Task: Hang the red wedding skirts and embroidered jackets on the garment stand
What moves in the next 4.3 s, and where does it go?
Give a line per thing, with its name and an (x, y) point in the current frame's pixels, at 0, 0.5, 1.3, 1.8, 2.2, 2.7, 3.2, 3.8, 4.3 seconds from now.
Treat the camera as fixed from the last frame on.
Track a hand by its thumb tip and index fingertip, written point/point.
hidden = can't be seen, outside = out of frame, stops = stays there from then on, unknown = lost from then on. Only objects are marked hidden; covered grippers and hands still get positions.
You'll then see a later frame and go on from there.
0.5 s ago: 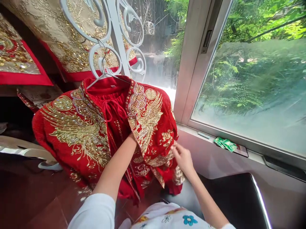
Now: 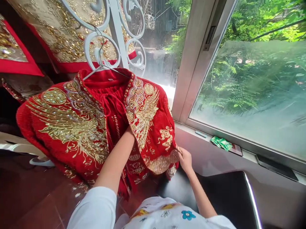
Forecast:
red jacket with gold embroidery: (112, 127) (129, 131) (130, 135) (129, 134) (126, 133) (125, 131) (130, 135) (126, 129) (127, 125)
right hand: (173, 150)/(171, 150) (174, 143)/(174, 139) (138, 132)/(135, 112) (130, 102)/(127, 90) (132, 97)/(130, 88) (139, 75)/(145, 85) (153, 86)/(152, 90) (134, 140)/(143, 125) (146, 140)/(147, 140)

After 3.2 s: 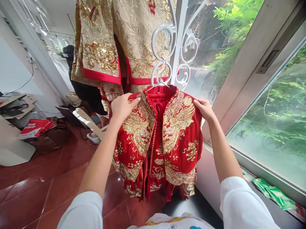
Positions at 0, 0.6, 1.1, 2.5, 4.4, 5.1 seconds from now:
red jacket with gold embroidery: (162, 137) (159, 131) (161, 128) stops
left hand: (139, 98)/(134, 97) (143, 150)/(141, 148) (167, 150)/(167, 153) (134, 179)/(131, 181) (158, 181)/(157, 181) (158, 179)/(158, 178)
right hand: (193, 100)/(190, 104) (164, 142)/(175, 132) (175, 146)/(175, 147) (172, 176)/(173, 175) (165, 180)/(170, 169) (165, 180)/(171, 170)

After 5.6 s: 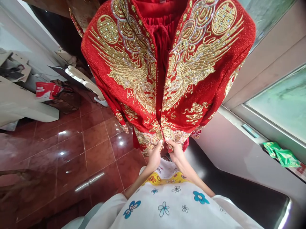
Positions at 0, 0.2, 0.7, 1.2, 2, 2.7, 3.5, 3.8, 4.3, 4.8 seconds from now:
left hand: (163, 140)/(155, 133) (160, 139)/(153, 132) (158, 139)/(152, 133) (158, 138)/(153, 132) (159, 136)/(154, 131) (158, 135)/(155, 129) (159, 136)/(153, 129) (159, 137)/(153, 131) (159, 136)/(156, 134) (162, 138)/(159, 134)

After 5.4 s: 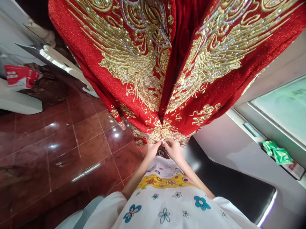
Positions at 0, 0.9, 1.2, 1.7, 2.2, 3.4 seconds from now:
left hand: (164, 140)/(160, 135) (163, 142)/(159, 136) (159, 142)/(154, 134) (156, 142)/(153, 138) (156, 141)/(151, 136) (156, 142)/(154, 143)
right hand: (163, 142)/(163, 146) (162, 139)/(161, 141) (158, 141)/(158, 140) (159, 139)/(160, 142) (161, 147)/(167, 156) (161, 145)/(162, 141)

